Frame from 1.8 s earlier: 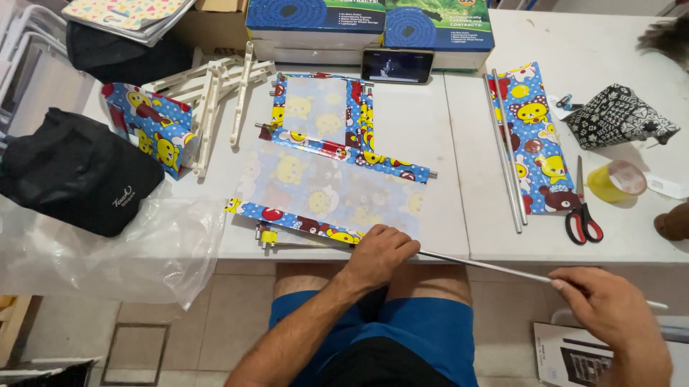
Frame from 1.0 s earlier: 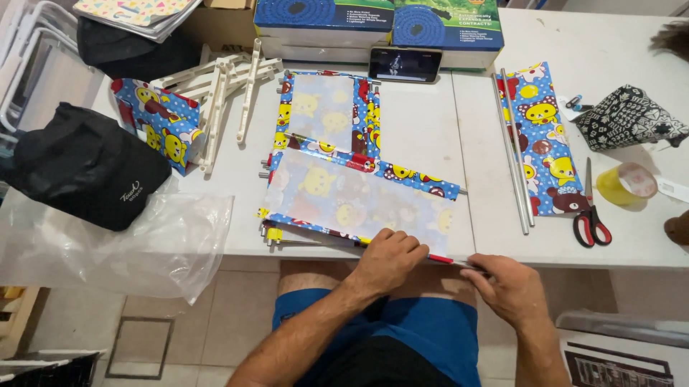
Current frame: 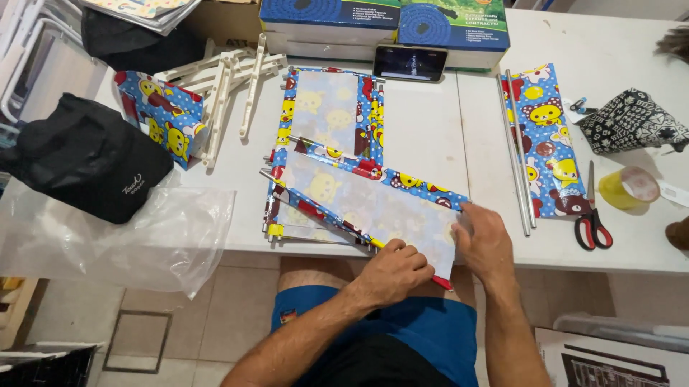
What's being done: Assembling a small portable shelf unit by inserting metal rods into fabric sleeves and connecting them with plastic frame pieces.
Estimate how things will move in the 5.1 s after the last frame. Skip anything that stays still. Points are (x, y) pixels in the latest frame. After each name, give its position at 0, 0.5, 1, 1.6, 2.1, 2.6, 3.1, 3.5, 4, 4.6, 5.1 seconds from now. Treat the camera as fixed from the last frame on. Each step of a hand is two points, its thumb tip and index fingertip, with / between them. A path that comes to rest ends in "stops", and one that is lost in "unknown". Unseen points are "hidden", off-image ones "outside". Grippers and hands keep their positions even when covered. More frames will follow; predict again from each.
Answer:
blue cartoon-print fabric sleeve: (368, 209) (342, 179) (327, 154) (317, 155) (312, 154) (320, 117) stops
blue cartoon-print fabric sleeve: (545, 143) (545, 143) (545, 143) (549, 140) (602, 111) (381, 167) (440, 264) (428, 241) (459, 236) (395, 230) (322, 216)
left hand: (428, 274)/(427, 272) (374, 267)/(366, 259) (284, 201)/(286, 203) (345, 244)/(354, 233) (355, 245)/(358, 230) (397, 246)/(391, 222) (396, 306)/(405, 280) (401, 285)/(397, 262) (424, 305)/(430, 261) (345, 219)/(361, 201) (387, 188)/(385, 181)
right hand: (454, 225)/(462, 206) (421, 209)/(424, 207) (371, 215)/(377, 194) (567, 188)/(598, 180) (618, 174)/(624, 170) (392, 283)/(380, 276) (455, 273)/(455, 252) (437, 271)/(436, 255) (432, 279)/(432, 268) (461, 242)/(491, 214) (393, 276)/(416, 243)

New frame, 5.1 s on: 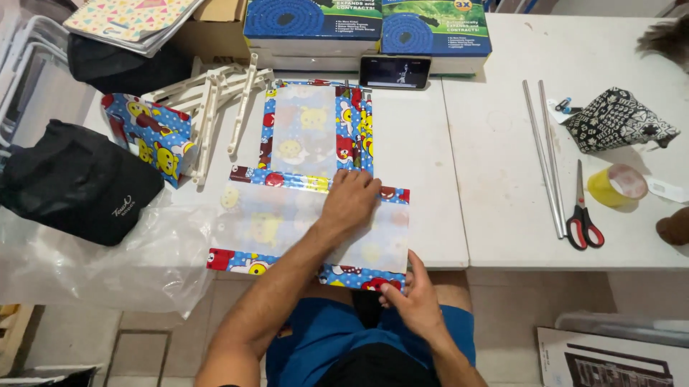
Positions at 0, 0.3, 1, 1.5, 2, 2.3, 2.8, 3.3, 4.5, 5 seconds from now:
blue cartoon-print fabric sleeve: (310, 228) (309, 229) (311, 229) (311, 228) (311, 228) (308, 228) (308, 228) (306, 227) (319, 221) (337, 209)
metal rod: (543, 159) (543, 159) (539, 152) (526, 166) (526, 166) (512, 242) (521, 244) (511, 240) (464, 205) hidden
metal rod: (552, 158) (552, 158) (544, 152) (532, 165) (536, 162) (520, 212) (522, 220) (516, 217) (470, 174) (436, 143)
left hand: (375, 195)/(374, 189) (379, 201)/(382, 193) (376, 199)/(382, 190) (377, 198)/(381, 190) (382, 201)/(384, 185) (386, 203)/(385, 190) (384, 205)/(384, 191) (383, 204)/(382, 191) (405, 192)/(405, 192) (429, 191)/(427, 193)
right hand: (385, 283)/(408, 249) (471, 232)/(491, 213) (544, 187)/(550, 185) (530, 190)/(541, 191) (526, 213)/(526, 209) (547, 256)/(547, 249) (553, 259)/(559, 254) (544, 257)/(550, 252) (494, 202)/(507, 201) (447, 197)/(446, 190)

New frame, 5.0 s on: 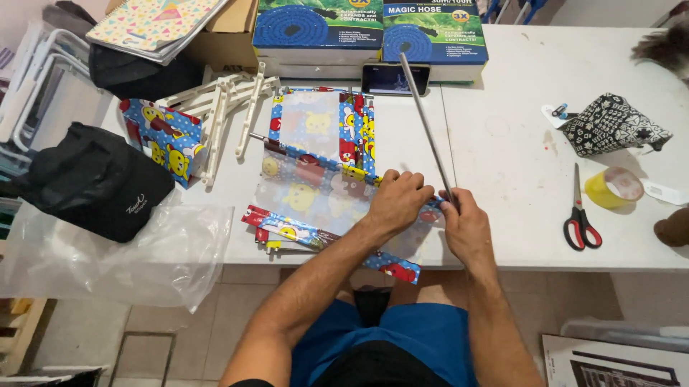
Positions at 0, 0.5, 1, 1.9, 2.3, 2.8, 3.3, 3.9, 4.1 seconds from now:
blue cartoon-print fabric sleeve: (339, 210) (328, 216) (325, 206) (316, 192) (316, 193) (317, 193) (320, 199) (341, 205) (344, 205)
metal rod: (433, 145) (476, 178) (499, 223) (491, 282) (490, 285) (490, 294) (512, 289) (449, 274) (460, 277)
left hand: (428, 193)/(426, 195) (400, 189)/(406, 179) (398, 273)/(405, 260) (381, 235)/(382, 231) (383, 241)/(384, 235) (385, 244)/(385, 240) (396, 259)/(400, 258) (420, 269)/(421, 267) (428, 268)/(429, 269)
right hand: (445, 198)/(444, 192) (501, 235)/(494, 231) (516, 276)/(515, 265) (513, 299)/(512, 290) (506, 300)/(503, 290) (506, 308)/(503, 301) (517, 296)/(511, 284) (468, 284)/(474, 270) (486, 274)/(483, 270)

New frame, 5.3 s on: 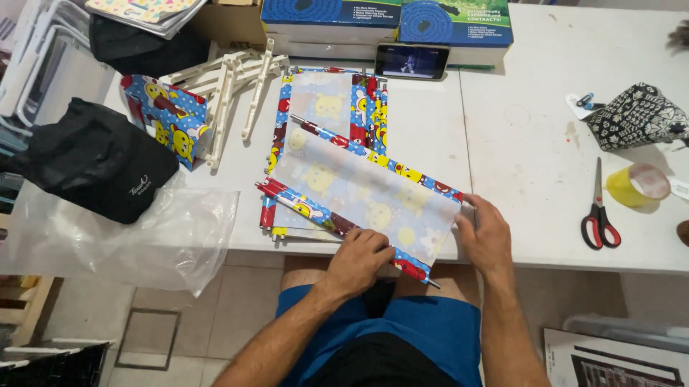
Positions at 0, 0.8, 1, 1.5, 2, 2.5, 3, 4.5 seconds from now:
blue cartoon-print fabric sleeve: (362, 201) (359, 182) (359, 182) (359, 182) (359, 182) (360, 173) (381, 161) (336, 201)
white plastic frame piece: (257, 89) (257, 89) (255, 86) (265, 111) (494, 241) (530, 280) (482, 217) (457, 174)
left hand: (389, 259)/(391, 255) (354, 178)/(349, 165) (257, 129)/(252, 126) (250, 174)/(250, 163) (392, 266)/(399, 241) (358, 208)/(367, 205) (374, 133)/(387, 131) (418, 163)/(411, 157)
right hand: (458, 216)/(464, 197) (462, 182)/(474, 166) (465, 183)/(474, 170) (469, 186)/(476, 174) (494, 232)/(495, 216) (519, 271)/(517, 261) (450, 207)/(473, 185) (437, 158)/(437, 157)

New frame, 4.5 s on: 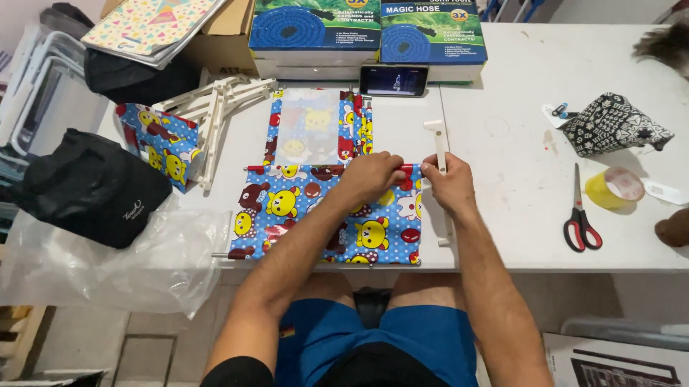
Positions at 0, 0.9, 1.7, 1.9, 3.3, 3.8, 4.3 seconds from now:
blue cartoon-print fabric sleeve: (328, 214) (333, 213) (325, 210) (325, 204) (341, 199) (329, 201) (326, 195)
white plastic frame piece: (442, 183) (455, 220) (450, 220) (447, 218) (433, 201) (426, 207) (435, 199)
left hand: (405, 173)/(399, 168) (415, 169)/(415, 169) (414, 166)/(415, 170) (414, 163)/(415, 168) (254, 237)/(247, 233) (241, 227)/(231, 212) (424, 242)/(420, 242)
right hand: (423, 168)/(423, 166) (452, 183)/(451, 156) (447, 182)/(448, 152) (445, 181)/(448, 152) (443, 238)/(459, 216) (418, 267)/(436, 232) (433, 257)/(442, 232)

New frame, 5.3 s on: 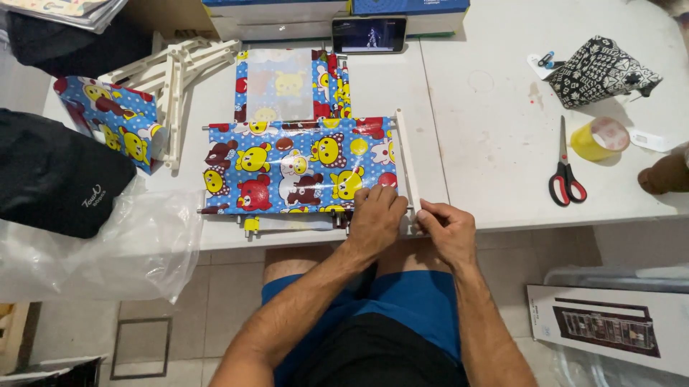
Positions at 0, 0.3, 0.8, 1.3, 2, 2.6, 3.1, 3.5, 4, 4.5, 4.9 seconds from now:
blue cartoon-print fabric sleeve: (300, 167) (301, 168) (315, 182) (333, 153) (362, 183) (354, 171) (354, 171) (354, 171) (357, 171) (354, 181) (348, 182)
white plastic frame piece: (409, 169) (404, 169) (409, 188) (363, 267) (220, 194) (220, 194) (220, 194) (220, 194) (220, 194) (229, 178) (221, 177)
white plastic frame piece: (175, 110) (175, 110) (175, 110) (175, 110) (175, 110) (171, 107) (236, 163) (418, 234) (464, 248) (468, 239) (460, 235)
left hand: (408, 209)/(399, 208) (407, 206)/(399, 210) (398, 258)/(398, 259) (315, 239)/(320, 220) (307, 134)/(319, 129) (177, 146)/(169, 133) (236, 163)/(236, 159) (396, 276)/(391, 261) (383, 237)/(389, 209) (375, 229)/(375, 223) (360, 232)/(369, 227)
right hand: (416, 213)/(418, 204) (410, 214)/(417, 201) (418, 233)/(422, 211) (472, 247)/(426, 236) (386, 226)/(375, 237) (382, 259)/(370, 255) (389, 262)/(382, 253) (420, 237)/(416, 223) (477, 237)/(469, 216) (468, 215)/(464, 217) (452, 220)/(459, 209)

